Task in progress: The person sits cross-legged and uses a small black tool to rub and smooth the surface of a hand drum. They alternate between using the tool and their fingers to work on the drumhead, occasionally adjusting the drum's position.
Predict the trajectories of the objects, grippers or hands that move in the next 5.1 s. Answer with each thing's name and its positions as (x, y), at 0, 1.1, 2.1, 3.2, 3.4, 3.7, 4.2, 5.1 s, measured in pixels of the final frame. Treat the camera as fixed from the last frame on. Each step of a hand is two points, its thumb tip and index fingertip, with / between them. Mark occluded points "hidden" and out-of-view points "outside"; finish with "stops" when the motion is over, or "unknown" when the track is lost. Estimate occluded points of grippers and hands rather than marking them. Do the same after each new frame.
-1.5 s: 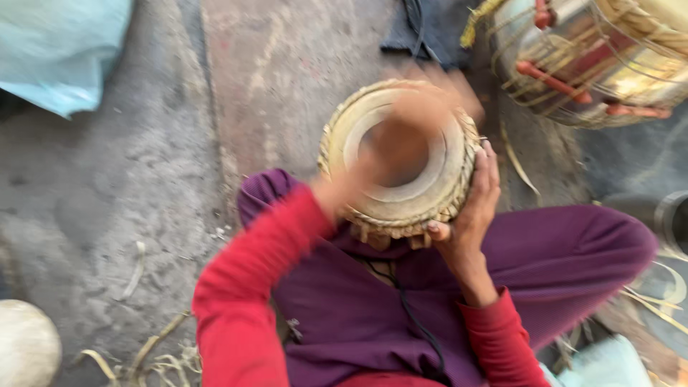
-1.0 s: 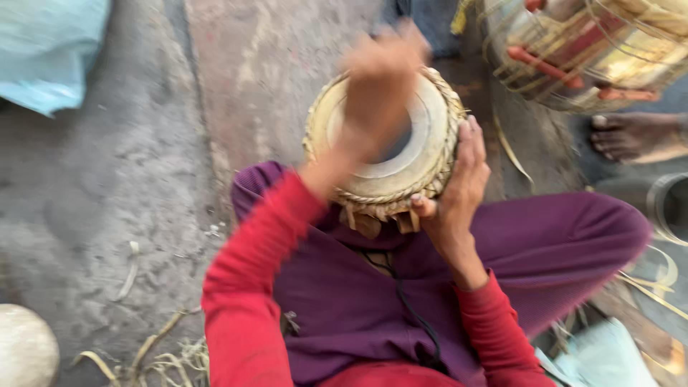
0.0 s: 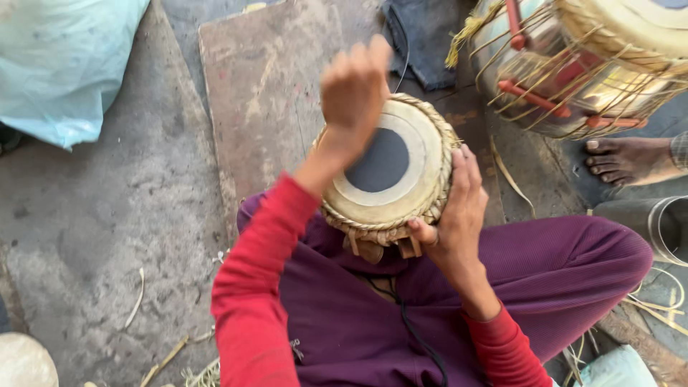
small tabla drum with braided rim: (385, 170) (380, 167) (381, 158) (382, 167) (376, 160) (376, 152) (389, 160) (421, 165)
left hand: (383, 60)/(384, 67) (435, 118)/(432, 115) (447, 100)/(441, 104) (404, 127)/(398, 127) (396, 129)/(391, 130) (358, 94)/(355, 95) (412, 151)/(404, 150) (478, 192)/(467, 190)
right hand: (409, 215)/(466, 150) (388, 246)/(455, 152) (363, 237)/(450, 182) (357, 249)/(452, 186) (356, 239)/(451, 174) (365, 221)/(454, 148) (424, 236)/(459, 130) (492, 196)/(505, 134)

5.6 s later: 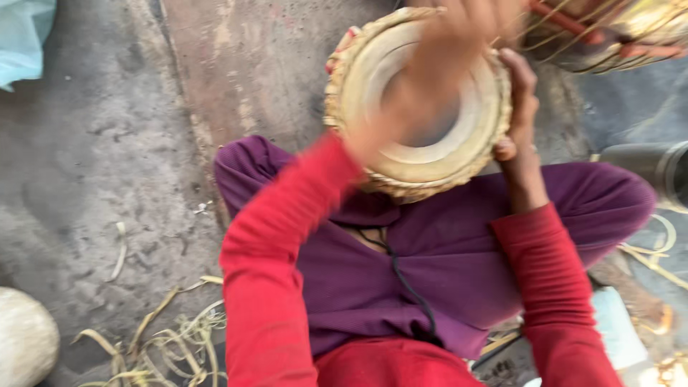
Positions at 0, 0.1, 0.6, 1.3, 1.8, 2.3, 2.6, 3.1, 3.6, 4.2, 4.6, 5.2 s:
small tabla drum with braided rim: (417, 104) (415, 105) (410, 104) (409, 105) (400, 141) (403, 140) (405, 140) (406, 136) (408, 132) (420, 132) (415, 133) (406, 132)
small black polishing stone: hidden hidden hidden (413, 122) (416, 54) (386, 55) (388, 87) (378, 125) (370, 159) (541, 147) (526, 135) (513, 137)
right hand: (495, 142)/(507, 54) (489, 143)/(503, 60) (492, 140)/(501, 45) (400, 106)/(408, 78) (383, 66)/(376, 24) (356, 86)/outside (348, 85)/(352, 52) (340, 57)/(336, 40) (342, 237)/(323, 210) (638, 123)/(595, 102) (610, 118)/(563, 103) (597, 118)/(551, 106)

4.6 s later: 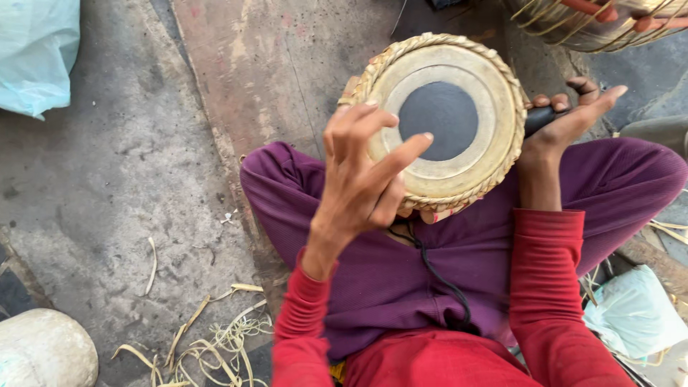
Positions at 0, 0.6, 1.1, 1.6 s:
small tabla drum with braided rim: (436, 124) (427, 124) (418, 123) (415, 121)
small black polishing stone: (543, 118) (530, 121) (527, 121) (524, 121)
left hand: (393, 167)/(417, 139) (375, 144)/(383, 128) (464, 234)/(435, 168) (462, 201)/(439, 151)
right hand: (628, 93)/(578, 83) (615, 94)/(566, 87) (608, 89)/(562, 86) (603, 91)/(558, 89)

